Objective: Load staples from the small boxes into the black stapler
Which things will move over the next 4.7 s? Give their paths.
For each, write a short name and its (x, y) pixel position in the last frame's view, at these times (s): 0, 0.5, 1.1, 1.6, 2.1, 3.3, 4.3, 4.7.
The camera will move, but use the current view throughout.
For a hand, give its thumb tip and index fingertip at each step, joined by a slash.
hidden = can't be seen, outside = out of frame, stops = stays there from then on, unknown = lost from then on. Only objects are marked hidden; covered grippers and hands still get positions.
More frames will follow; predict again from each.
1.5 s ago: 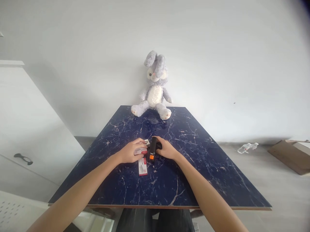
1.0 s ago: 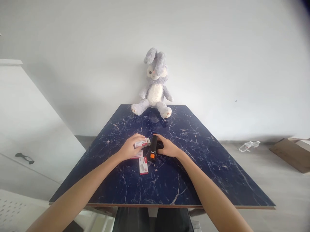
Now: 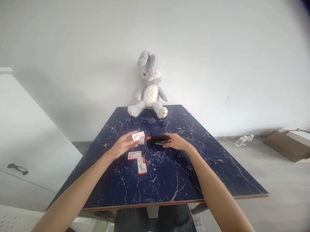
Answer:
red and white staple box: (139, 137) (141, 142) (142, 145) (141, 146) (141, 144) (144, 142) (145, 153) (153, 158)
left hand: (135, 141)/(137, 132) (138, 143)/(141, 138) (141, 144)/(141, 142) (140, 143)/(139, 143) (139, 141)/(139, 141) (139, 144)/(143, 137) (141, 156)/(148, 146) (144, 150)/(148, 145)
right hand: (165, 146)/(164, 141) (166, 138)/(167, 137) (158, 146)/(153, 142) (149, 150)/(149, 151) (152, 147)/(150, 148) (154, 138)/(152, 141) (151, 145)/(155, 156) (166, 132)/(166, 138)

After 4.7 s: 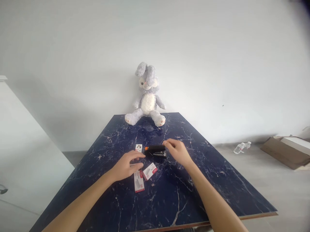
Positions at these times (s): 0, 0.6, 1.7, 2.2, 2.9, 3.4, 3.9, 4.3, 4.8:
silver strip of staples: hidden hidden hidden hidden (173, 148) (169, 151) (167, 151) hidden hidden
left hand: (142, 163)/(146, 157) (146, 153)/(149, 145) (145, 155)/(147, 153) (144, 154)/(146, 152) (142, 152)/(143, 149) stops
right hand: (165, 143)/(165, 149) (162, 155)/(164, 155) (162, 155)/(165, 156) (171, 152)/(170, 152) (177, 148)/(172, 145) (172, 148)/(172, 147) (171, 151)/(170, 148) (170, 147)/(169, 144) (172, 150)/(169, 147)

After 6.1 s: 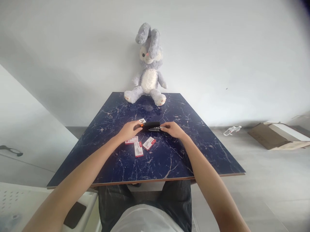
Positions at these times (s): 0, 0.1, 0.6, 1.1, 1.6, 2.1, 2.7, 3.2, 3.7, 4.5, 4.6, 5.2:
black stapler with orange button: (151, 126) (151, 126) (151, 126) (152, 128) (150, 126) (150, 126) (150, 126) (151, 129) (140, 131) stops
red and white staple box: (149, 143) (149, 143) (149, 143) (149, 143) (151, 144) (144, 148) (137, 138) (139, 134) stops
red and white staple box: (139, 149) (139, 149) (139, 149) (139, 149) (139, 149) hidden hidden (136, 142) (135, 142) hidden hidden hidden
left hand: (142, 128)/(143, 126) (142, 128)/(143, 126) (144, 131)/(145, 121) (151, 136)/(152, 130) (133, 151)/(141, 140) (131, 153)/(139, 132) (136, 148)/(138, 127) (137, 143)/(137, 124) (139, 143)/(139, 123) (140, 142)/(140, 125) (140, 142)/(140, 125) (140, 145)/(139, 125)
right hand: (162, 128)/(160, 128) (162, 129)/(160, 128) (154, 133)/(161, 118) (159, 129)/(162, 121) (150, 149)/(153, 146) (141, 155)/(143, 147) (138, 141)/(138, 133) (148, 128)/(154, 121) (143, 134)/(145, 124) stops

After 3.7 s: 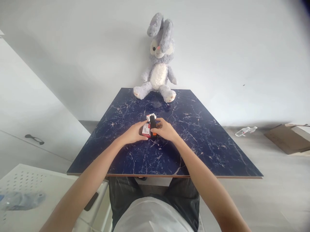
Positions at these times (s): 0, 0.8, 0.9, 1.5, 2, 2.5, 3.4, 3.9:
black stapler with orange button: (153, 126) (154, 128) (154, 128) (154, 127) (153, 128) (153, 127) (154, 128) (169, 122)
red and white staple box: (146, 130) (147, 130) (147, 129) (147, 130) (146, 131) (147, 131) (147, 131) (162, 123)
red and white staple box: (146, 135) hidden hidden hidden (146, 137) (146, 137) (146, 137) (163, 129)
red and white staple box: (146, 137) hidden hidden hidden (146, 140) (146, 139) (146, 139) (162, 132)
small white printed box: (150, 117) (150, 117) (150, 117) (150, 117) (150, 117) (151, 116) (147, 122) (162, 116)
left hand: (149, 138)/(149, 119) (150, 138)/(149, 121) (150, 137)/(150, 121) (150, 140)/(149, 121) (147, 131)/(147, 116) (149, 121)/(156, 116) (143, 140)/(142, 114) (161, 133)/(158, 110)
right hand: (153, 130)/(155, 119) (152, 130)/(155, 122) (152, 130)/(155, 122) (152, 130)/(155, 122) (152, 128)/(154, 122) (159, 119)/(155, 123) (157, 120)/(155, 124) (168, 118)/(169, 118)

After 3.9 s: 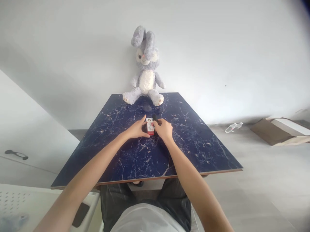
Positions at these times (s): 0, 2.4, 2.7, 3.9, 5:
black stapler with orange button: (156, 126) (188, 116) stops
red and white staple box: (151, 127) (183, 117) stops
red and white staple box: (151, 133) (183, 121) stops
red and white staple box: (151, 135) (183, 124) stops
small white printed box: (150, 121) (179, 113) stops
left hand: (150, 137)/(146, 115) (150, 128)/(151, 121) (149, 128)/(151, 121) (149, 131)/(152, 130) (147, 131)/(152, 129)

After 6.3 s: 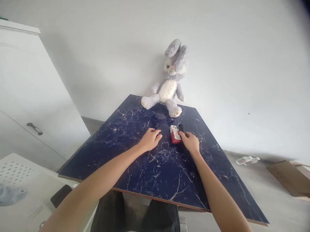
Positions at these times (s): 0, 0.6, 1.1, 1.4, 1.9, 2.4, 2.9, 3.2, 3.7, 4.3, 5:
black stapler with orange button: (181, 130) (130, 122) (126, 123) (128, 124) (132, 125) (131, 124) (143, 125) stops
red and white staple box: (176, 135) (123, 124) (118, 123) (118, 123) (118, 120) (119, 119) (123, 117) (135, 129) (140, 132) (141, 138) (127, 123)
red and white staple box: (175, 139) (121, 129) hidden hidden hidden hidden hidden (119, 123) (119, 123) (119, 123) hidden
red and white staple box: (175, 142) (121, 132) hidden hidden hidden hidden hidden hidden (122, 127) (122, 127) hidden
small white printed box: (173, 129) (127, 119) (124, 118) (125, 119) (127, 118) (127, 118) (127, 118) (127, 118) (127, 118) (127, 118) hidden
left hand: (161, 135)/(162, 131) (116, 120)/(119, 121) (121, 128)/(119, 118) (121, 127)/(118, 117) (125, 124)/(122, 119) (122, 122)/(121, 119) (124, 122)/(125, 111) (133, 131)/(139, 122) (139, 132)/(143, 128) (136, 140)/(143, 133) (125, 122)/(129, 119)
right hand: (181, 131)/(182, 135) (129, 122)/(132, 128) (135, 124)/(130, 116) (136, 125)/(134, 124) (142, 129)/(139, 124) (147, 130)/(143, 128) (155, 128)/(156, 128) (152, 131)/(153, 130) (152, 131)/(152, 130) (147, 137)/(149, 138) (151, 134)/(155, 127)

